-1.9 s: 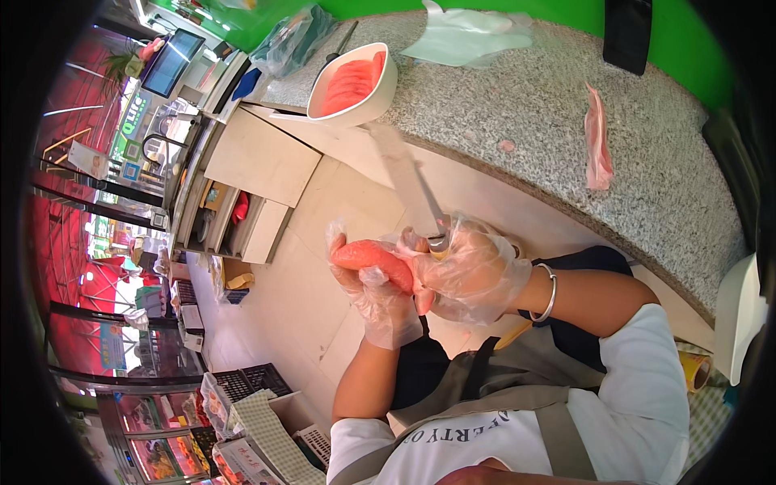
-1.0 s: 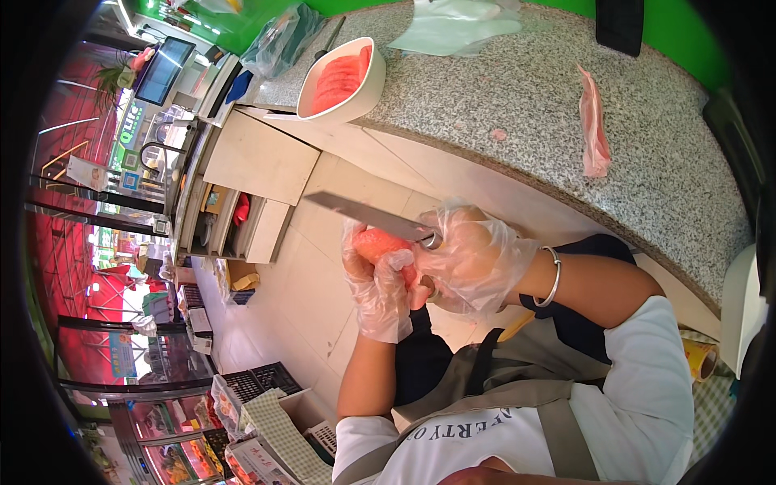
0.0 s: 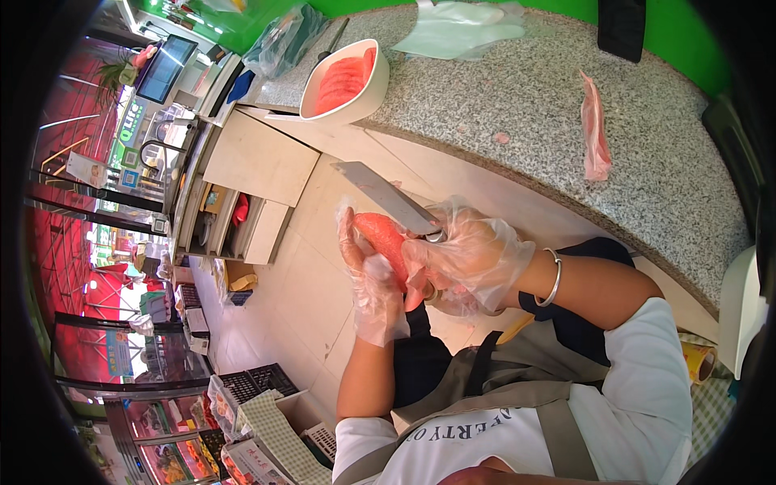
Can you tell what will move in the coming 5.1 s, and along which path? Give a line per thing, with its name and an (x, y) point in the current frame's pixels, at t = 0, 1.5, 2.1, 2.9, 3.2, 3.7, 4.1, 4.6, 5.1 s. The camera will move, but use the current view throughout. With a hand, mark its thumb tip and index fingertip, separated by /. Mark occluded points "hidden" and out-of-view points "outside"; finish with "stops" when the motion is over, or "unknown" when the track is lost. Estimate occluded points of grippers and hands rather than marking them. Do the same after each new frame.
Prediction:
pink pomelo segment: (384, 241) (365, 248) (360, 244) (340, 243) (332, 250) (336, 245) (356, 241) (356, 228) (352, 222)
long steel knife: (398, 205) (400, 195) (412, 193) (413, 217) (415, 222) (402, 208) (379, 233) (402, 206) (394, 205)
pale pink pomelo membrane: (415, 287) (421, 295) (423, 295) (413, 296) (400, 283) (384, 258) (400, 260) (410, 253) (413, 248)
left hand: (383, 246)/(343, 206) (374, 260)/(326, 228) (369, 242)/(320, 221) (342, 237)/(308, 228) (311, 234)/(300, 229) (312, 237)/(292, 231) (351, 226)/(317, 219) (369, 216)/(336, 217) (361, 214)/(326, 212)
right hand: (407, 249)/(399, 240) (405, 273)/(411, 268) (410, 265)/(423, 286) (408, 280)/(404, 275) (411, 280)/(405, 277) (401, 268)/(403, 251) (395, 272)/(397, 258) (400, 263)/(404, 251) (411, 260)/(405, 235)

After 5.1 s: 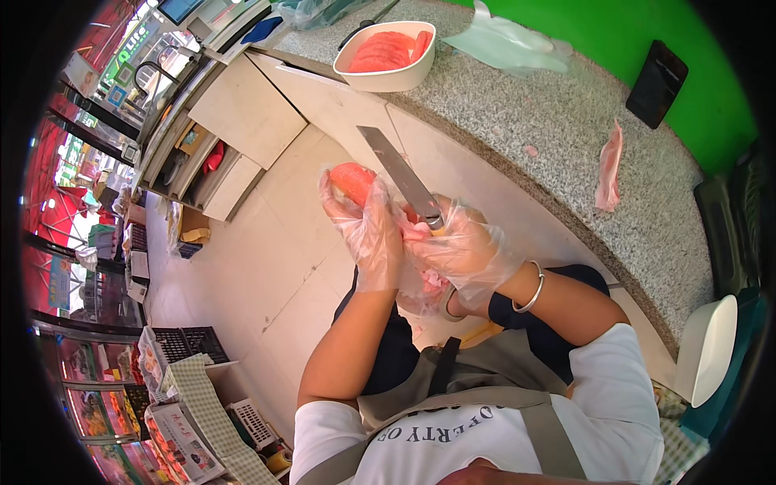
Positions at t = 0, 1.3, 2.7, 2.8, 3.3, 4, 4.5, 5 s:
pink pomelo segment: (361, 188) (331, 191) (271, 190) (288, 194) (331, 214) (353, 190) (353, 211) (343, 220)
long steel knife: (407, 183) (408, 166) (400, 206) (421, 187) (402, 203) (442, 191) (440, 173) (404, 191)
pale pink pomelo membrane: (417, 230) hidden (395, 280) (401, 277) hidden hidden hidden hidden
left hand: (378, 181)/(333, 171) (363, 191)/(285, 171) (291, 171)/(233, 185) (282, 174)/(262, 174) (296, 197)/(325, 194) (367, 177)/(323, 170) (313, 196)/(347, 179) (306, 194)/(350, 165)
right hand: (412, 242)/(409, 216) (387, 224)/(390, 209) (390, 254)/(367, 250) (400, 244)/(383, 237) (412, 255)/(416, 239) (407, 250)/(402, 242) (432, 236)/(439, 222) (439, 226)/(441, 207)

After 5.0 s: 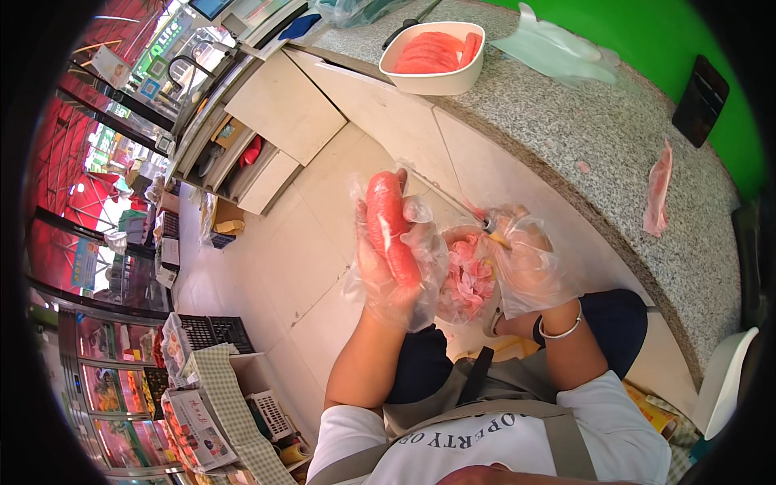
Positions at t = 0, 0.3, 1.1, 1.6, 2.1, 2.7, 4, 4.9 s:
pink pomelo segment: (390, 228) (388, 229) (377, 237) (384, 237) (394, 240) (455, 245) (415, 240) (405, 242)
long steel knife: (453, 200) (463, 195) (439, 290) (438, 291) (475, 255) (495, 229) (456, 277) (448, 288)
left hand: (352, 198)/(400, 171) (350, 197)/(411, 169) (341, 209)/(405, 172) (344, 211)/(409, 172) (351, 213)/(411, 179) (418, 217)/(474, 200) (391, 207)/(445, 192) (373, 211)/(428, 188)
right hand: (488, 238)/(491, 219) (489, 237)/(500, 212) (477, 316)/(475, 278) (481, 319)/(477, 286) (494, 292)/(502, 253) (472, 277)/(478, 237) (482, 302)/(482, 273) (478, 309)/(482, 290)

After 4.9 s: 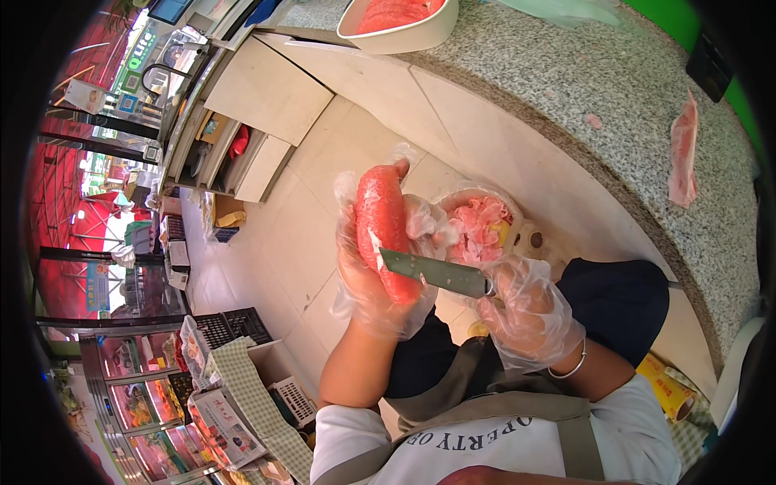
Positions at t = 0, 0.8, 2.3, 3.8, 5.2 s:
pink pomelo segment: (382, 230) (413, 230) (370, 225) (409, 264) (414, 267)
long steel knife: (443, 274) (519, 223) (464, 236) (492, 285) (495, 289)
left hand: (338, 200)/(403, 162) (378, 199)/(408, 178) (308, 208)/(373, 153) (378, 250)/(430, 206) (414, 240)/(441, 199)
right hand: (479, 296)/(481, 275) (476, 276)/(487, 244) (471, 314)/(458, 286) (530, 313)/(524, 321) (530, 316)/(531, 328)

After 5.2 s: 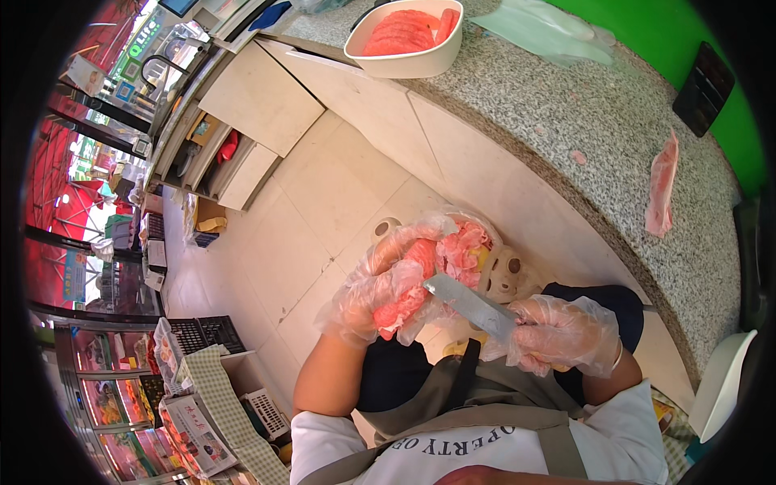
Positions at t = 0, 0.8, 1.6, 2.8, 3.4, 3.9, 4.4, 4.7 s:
pink pomelo segment: (404, 286) (405, 281) (404, 277) (412, 283) (416, 287) (416, 284) (417, 277) (414, 276)
long steel knife: (478, 309) (477, 297) (480, 299) (484, 304) (485, 306) (485, 303) (487, 301) (489, 295)
left hand: (407, 260)/(431, 223) (405, 252)/(429, 220) (414, 276)/(415, 225) (406, 258)/(437, 230) (426, 278)/(456, 243) (448, 305)/(448, 240) (421, 272)/(441, 224) (415, 261)/(427, 225)
right hand: (510, 335)/(511, 347) (510, 326)/(510, 326) (511, 329)/(512, 338) (518, 329)/(527, 337) (517, 331)/(531, 335) (512, 328)/(529, 328) (518, 328)/(525, 342) (519, 325)/(508, 329)

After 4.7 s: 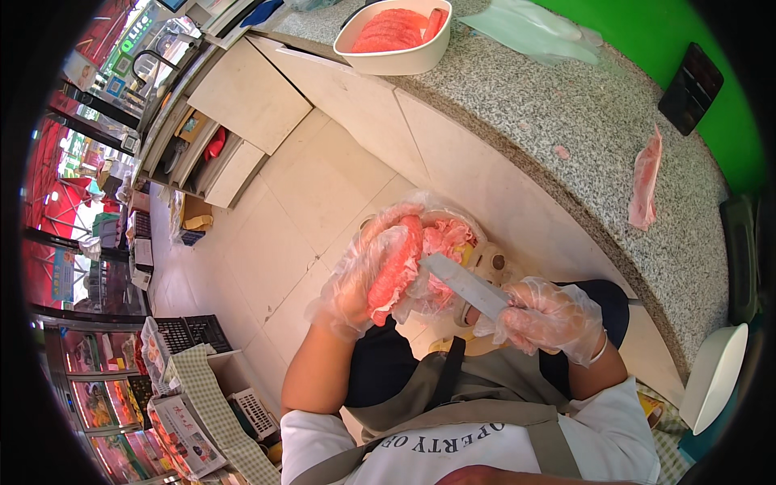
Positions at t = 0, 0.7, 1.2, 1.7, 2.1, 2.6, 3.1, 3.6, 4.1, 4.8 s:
pink pomelo segment: (398, 268) (402, 270) (405, 269) (407, 269) (409, 268) (407, 272) (412, 274) (413, 278) (416, 265) (418, 271)
long steel knife: (473, 287) (471, 289) (473, 289) (471, 291) (471, 290) (468, 288) (493, 225) (442, 138) (404, 163) (451, 121)
left hand: (398, 252)/(410, 218) (414, 267)/(418, 219) (409, 252)/(414, 215) (407, 246)/(416, 214) (413, 247)/(420, 212) (426, 275)/(420, 216) (413, 250)/(430, 221) (411, 235)/(428, 211) (427, 224)/(421, 189) (408, 224)/(436, 191)
right hand: (503, 316)/(492, 321) (502, 316)/(508, 331) (502, 318)/(483, 323) (498, 318)/(483, 326) (502, 312)/(477, 326) (494, 318)/(472, 318) (506, 276)/(509, 260) (443, 289)/(433, 238) (458, 295)/(426, 225) (445, 243)/(441, 219)

